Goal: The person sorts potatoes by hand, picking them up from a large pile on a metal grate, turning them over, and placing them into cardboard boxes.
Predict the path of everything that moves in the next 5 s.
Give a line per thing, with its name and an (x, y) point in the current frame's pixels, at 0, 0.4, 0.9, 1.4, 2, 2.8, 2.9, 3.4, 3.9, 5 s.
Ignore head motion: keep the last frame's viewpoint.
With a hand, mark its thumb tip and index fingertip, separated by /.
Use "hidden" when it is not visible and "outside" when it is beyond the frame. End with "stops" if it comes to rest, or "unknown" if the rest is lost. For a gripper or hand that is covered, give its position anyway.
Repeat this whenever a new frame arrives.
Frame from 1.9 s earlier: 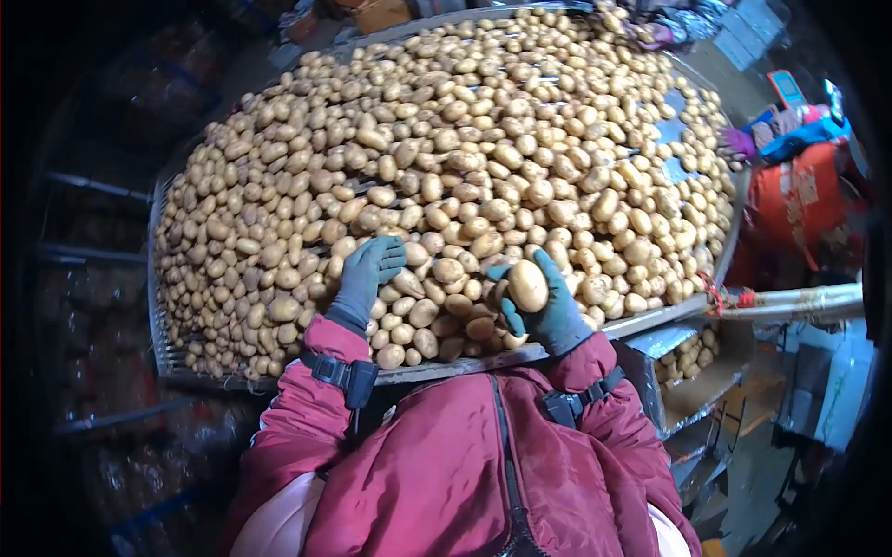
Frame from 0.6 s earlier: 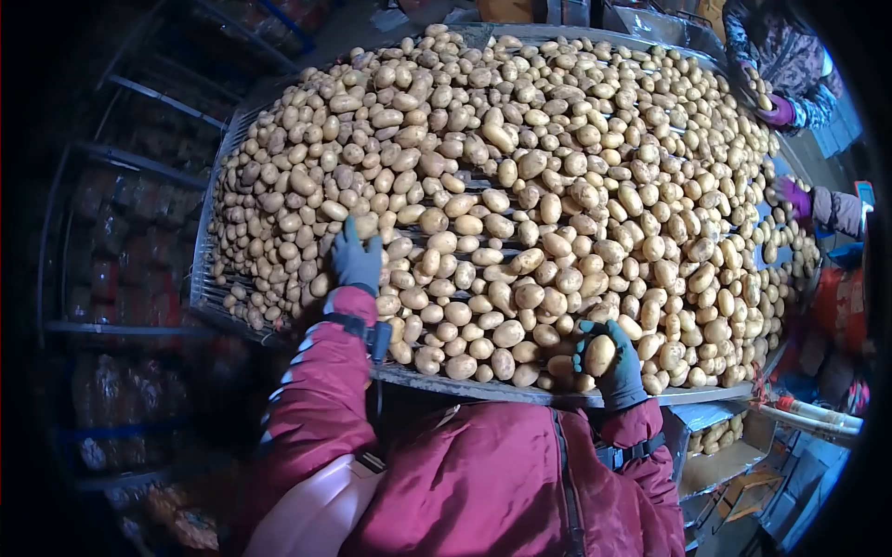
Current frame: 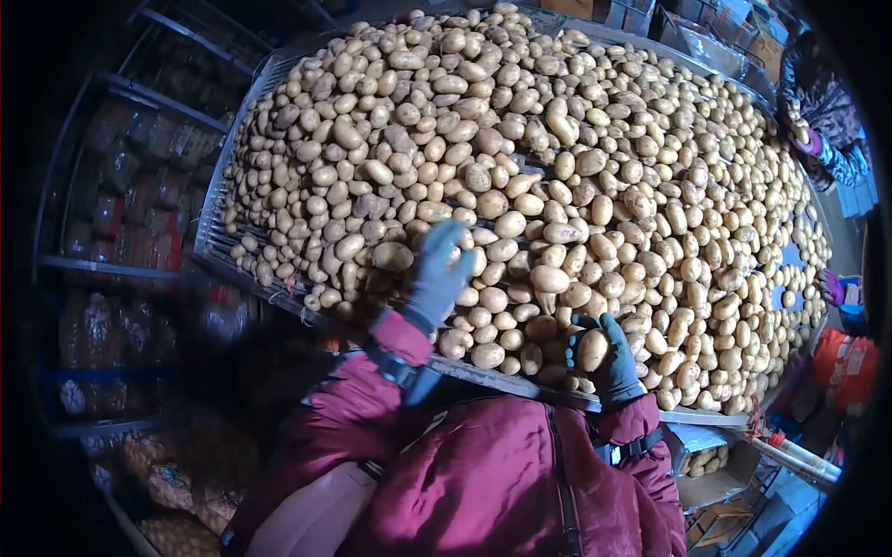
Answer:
oval yellow potato: (591, 350) (574, 346) (602, 362) (645, 378) (656, 387) (668, 397) (673, 400) (674, 486) (667, 535) hidden
large pale potato: hidden (436, 247) (539, 254) (616, 290) (671, 386) (666, 378) (668, 378) (687, 405) (680, 536) hidden
left hand: (472, 257)/(466, 232) (450, 250)/(425, 222) (535, 213)/(539, 225) (632, 248)/(633, 273) (696, 368)/(694, 365) (696, 357)/(682, 356) (690, 349)/(677, 347) (708, 370)/(706, 372) (687, 334)/(682, 336) (577, 288)/(579, 262)
right hand: (608, 317)/(577, 321) (589, 313)/(559, 318) (620, 337)/(592, 331) (670, 364)/(650, 345) (686, 368)/(669, 354) (684, 381)/(677, 367) (694, 381)/(680, 366) (704, 402)/(688, 383) (684, 545)/(684, 533) (622, 355)/(602, 354)

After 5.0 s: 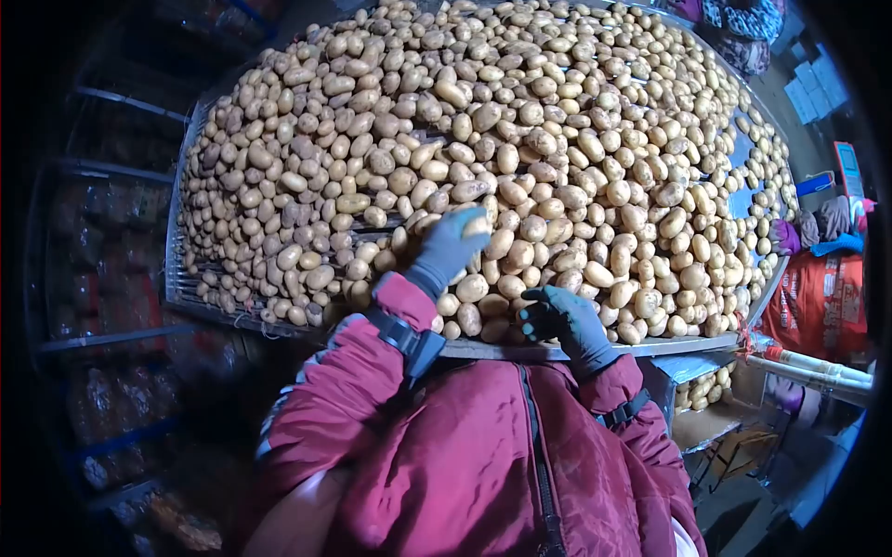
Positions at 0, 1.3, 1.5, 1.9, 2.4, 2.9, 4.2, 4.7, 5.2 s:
small oval potato: (477, 228) (556, 331) (555, 342) (585, 359) (620, 363) (632, 359) (657, 355) (640, 355) (670, 390)
rounded pale potato: hidden (478, 292) (517, 289) (582, 317) (625, 325) (637, 322) (673, 321) (658, 322) (695, 366)
left hand: (487, 237)/(485, 212) (482, 301)/(484, 277) (521, 296)/(520, 275) (508, 264)/(524, 235) (527, 236)/(539, 205) (529, 213)/(538, 186) (645, 305)/(647, 281) (633, 297)/(631, 294) (625, 278)/(629, 277)
right hand: (549, 293)/(530, 297) (568, 296)/(535, 307) (554, 311)/(532, 301) (586, 322)/(564, 315) (630, 327)/(610, 321) (642, 322)/(618, 314) (684, 323)/(657, 301) (670, 322)/(644, 302) (701, 367)/(687, 353)

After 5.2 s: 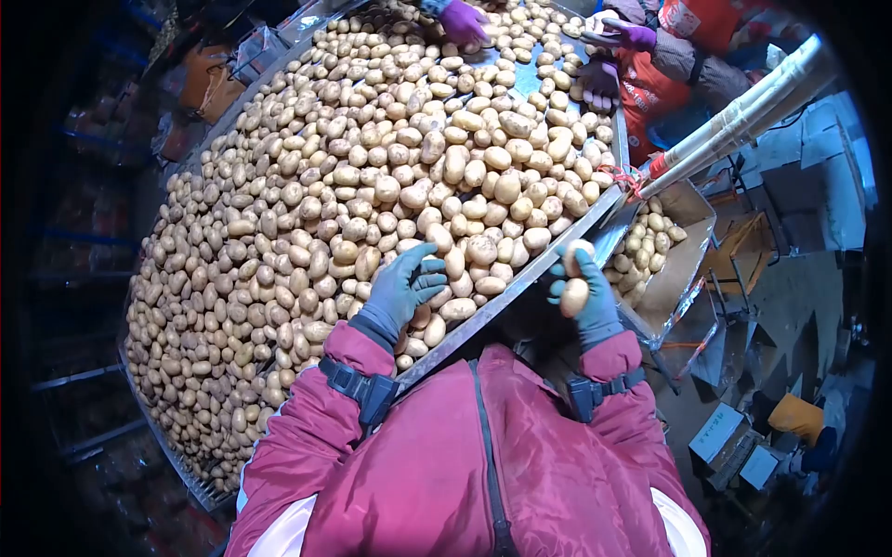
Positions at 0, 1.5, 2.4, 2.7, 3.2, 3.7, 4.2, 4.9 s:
small oval potato: (573, 297) (636, 296) hidden hidden hidden hidden hidden hidden
rounded pale potato: (578, 256) (640, 268) hidden hidden hidden hidden hidden hidden
blemished oblong potato: hidden hidden (446, 190) (464, 255) (477, 277) (534, 291) (571, 295) (575, 285)
smooth oblong potato: hidden hidden hidden hidden hidden (456, 159) (461, 164) (465, 247)
left hand: (421, 256)/(433, 249) (405, 164)/(409, 158) (443, 181)/(448, 168) (455, 225)/(458, 234) (380, 255)/(394, 257) (448, 166)/(445, 154) (457, 158)/(463, 150) (470, 215)/(490, 234)
right hand: (583, 253)/(561, 252) (648, 260)/(631, 267) (635, 243)/(627, 238) (468, 243)/(467, 224) (476, 241)/(454, 269) (538, 264)/(514, 271) (574, 253)/(548, 273) (596, 255)/(561, 259)

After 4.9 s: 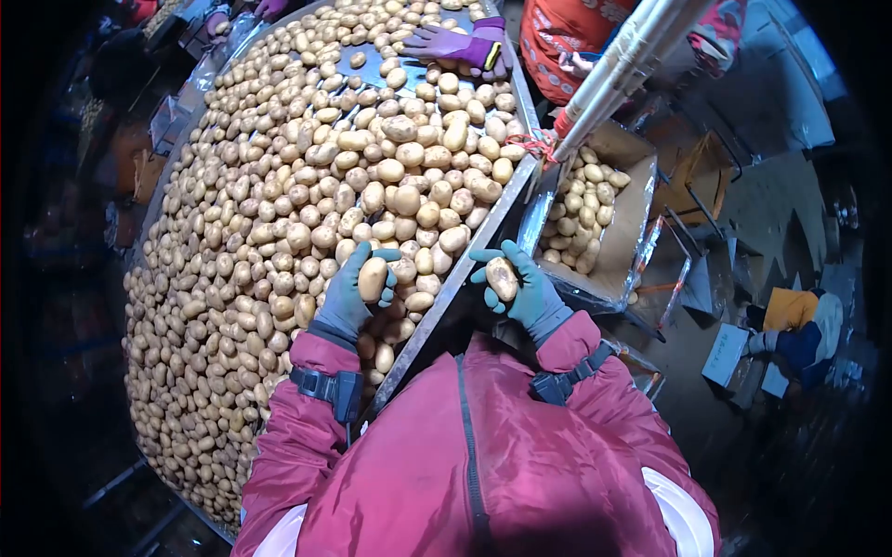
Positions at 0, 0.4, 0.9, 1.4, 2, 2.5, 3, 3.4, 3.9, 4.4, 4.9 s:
blemished oblong potato: (502, 278) (589, 270) (623, 303) (673, 326) (657, 337) (596, 365) hidden hidden hidden hidden hidden
smooth oblong potato: (372, 278) (403, 283) (416, 289) (424, 291) (431, 291) (437, 289) (463, 304) (435, 303) (376, 302) (462, 272) (585, 247)
left hand: (367, 247)/(395, 256) (397, 247)/(427, 261) (414, 252)/(442, 269) (426, 253)/(452, 273) (431, 259)/(454, 277) (423, 259)/(449, 271) (438, 289)/(459, 280) (342, 298)/(368, 291) (295, 335)/(304, 318) (333, 316)/(339, 296) (355, 259)/(370, 253)
right hand: (512, 244)/(477, 258) (601, 244)/(576, 245) (633, 278)/(612, 280) (682, 308)/(668, 306) (666, 315)/(650, 317) (633, 350)/(626, 353) (461, 288)/(453, 280) (423, 266)/(404, 297) (362, 263)/(344, 298) (460, 238)/(435, 261) (590, 219)/(576, 228)

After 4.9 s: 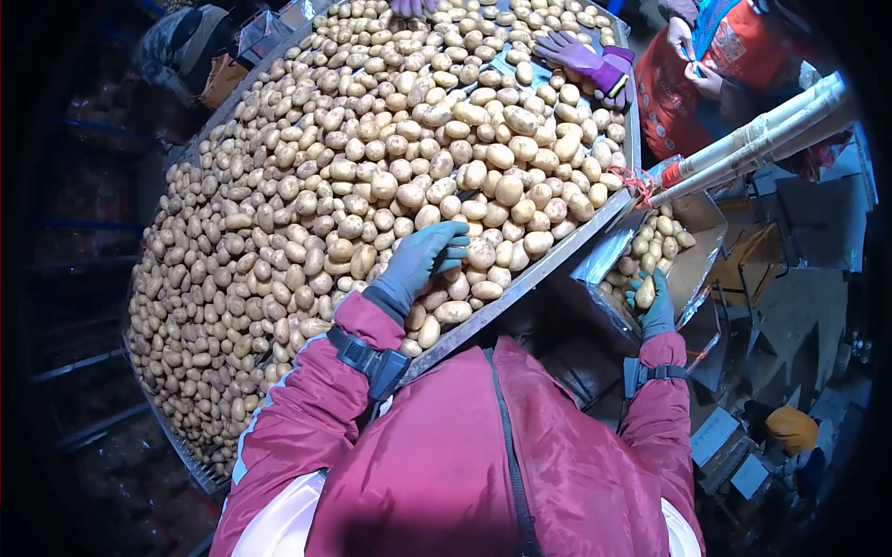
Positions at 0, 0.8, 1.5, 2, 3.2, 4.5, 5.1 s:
round tan potato: hidden hidden hidden hidden (313, 179) (323, 320) (358, 332)
left hand: (448, 229)/(462, 229) (468, 260)/(468, 231) (318, 250)/(291, 246) (380, 264)/(355, 234) (320, 179)/(312, 169) (309, 299)/(335, 296) (334, 315)/(339, 300)
right hand: (657, 267)/(641, 271) (637, 257)/(623, 256) (458, 264)/(448, 281) (403, 338)/(382, 326) (389, 273)/(391, 288) (395, 276)/(398, 295) (345, 306)/(344, 317)

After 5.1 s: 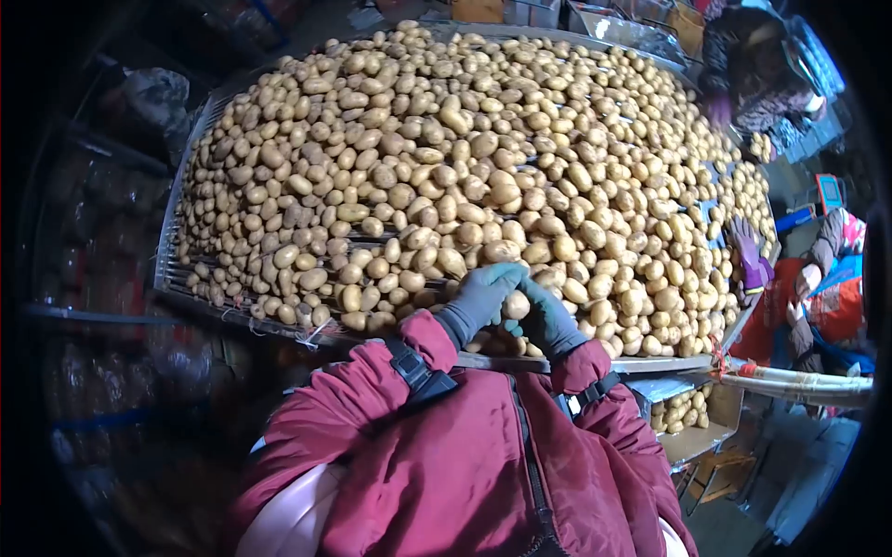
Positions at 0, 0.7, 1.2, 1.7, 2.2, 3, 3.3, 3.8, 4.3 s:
small yellow potato: hidden hidden (397, 194) (407, 215) (417, 235) (418, 224) hidden hidden hidden
left hand: (512, 275)/(519, 267) (452, 235)/(439, 218) (404, 197)/(399, 186) (425, 220)/(423, 219) (423, 243)/(425, 220) (434, 229)/(428, 207) (454, 232)/(446, 211) (419, 221)/(418, 210) (446, 240)/(442, 210)
right hand: (527, 277)/(508, 282) (530, 286)/(513, 287) (510, 267)/(493, 277) (512, 265)/(495, 274) (512, 265)/(492, 276) (514, 273)/(494, 282) (527, 286)/(509, 292) (511, 275)/(490, 287) (520, 277)/(500, 292)

